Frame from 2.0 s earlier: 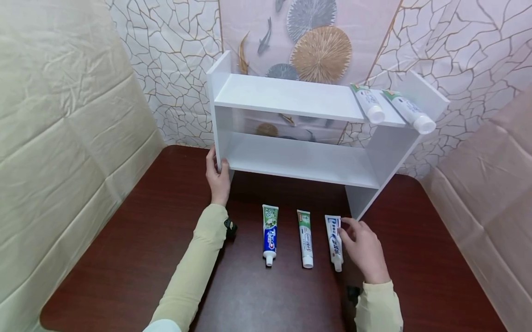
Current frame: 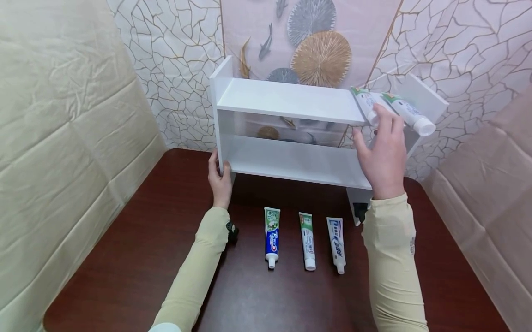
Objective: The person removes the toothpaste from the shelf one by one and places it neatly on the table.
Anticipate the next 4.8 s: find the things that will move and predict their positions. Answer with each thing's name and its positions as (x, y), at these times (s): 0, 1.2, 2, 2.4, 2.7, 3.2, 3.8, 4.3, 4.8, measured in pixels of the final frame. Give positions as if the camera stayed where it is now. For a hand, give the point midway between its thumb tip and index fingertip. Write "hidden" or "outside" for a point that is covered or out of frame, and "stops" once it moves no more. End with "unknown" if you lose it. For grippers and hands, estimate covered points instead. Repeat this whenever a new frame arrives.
green and white toothpaste tube: (367, 105) (371, 117) (375, 135) (379, 149) (383, 161) (379, 181) (381, 201) (384, 220) (379, 233)
right hand: (370, 118) (375, 132) (384, 146) (387, 159) (390, 172) (390, 190) (391, 211) (394, 228) (389, 240)

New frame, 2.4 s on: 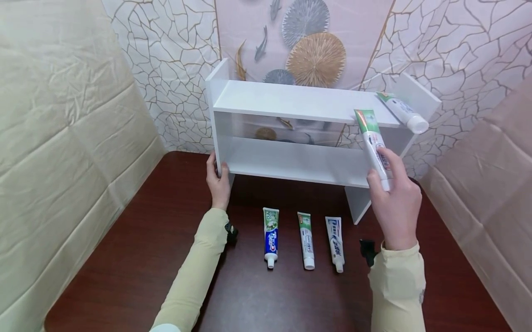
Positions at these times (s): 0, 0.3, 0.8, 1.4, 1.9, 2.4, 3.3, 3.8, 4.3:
green and white toothpaste tube: (374, 148) (377, 160) (375, 179) (376, 199) (380, 218) (375, 231) (373, 252) (371, 255) (369, 258)
right hand: (381, 158) (383, 171) (385, 188) (386, 208) (389, 225) (385, 238) (381, 252) (377, 258) (372, 265)

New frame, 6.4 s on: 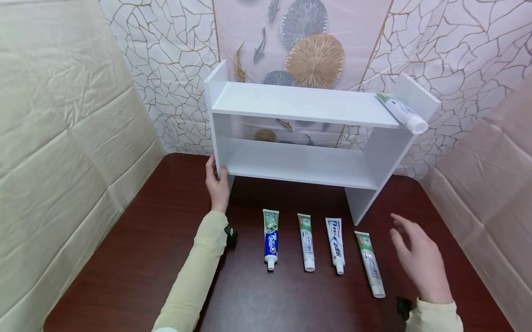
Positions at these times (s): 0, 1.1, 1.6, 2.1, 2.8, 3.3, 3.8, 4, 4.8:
green and white toothpaste tube: (403, 113) (403, 113) (403, 113) (400, 113) (401, 115) (401, 119) (401, 124) (401, 126) (404, 143)
right hand: (395, 221) (413, 149) (411, 125) (409, 121) (410, 118) (411, 123) (408, 131) (407, 135) (409, 156)

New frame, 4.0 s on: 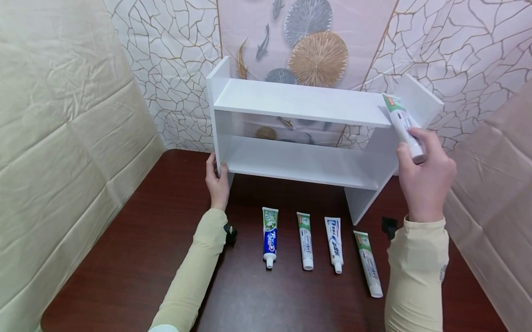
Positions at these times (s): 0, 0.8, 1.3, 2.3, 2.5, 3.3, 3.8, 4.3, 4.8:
green and white toothpaste tube: (404, 126) (406, 144) (412, 158) (419, 197) (423, 207) (410, 244) (402, 255) (396, 259) (398, 263)
right hand: (410, 136) (412, 157) (418, 171) (434, 207) (437, 215) (423, 244) (410, 257) (401, 269) (404, 278)

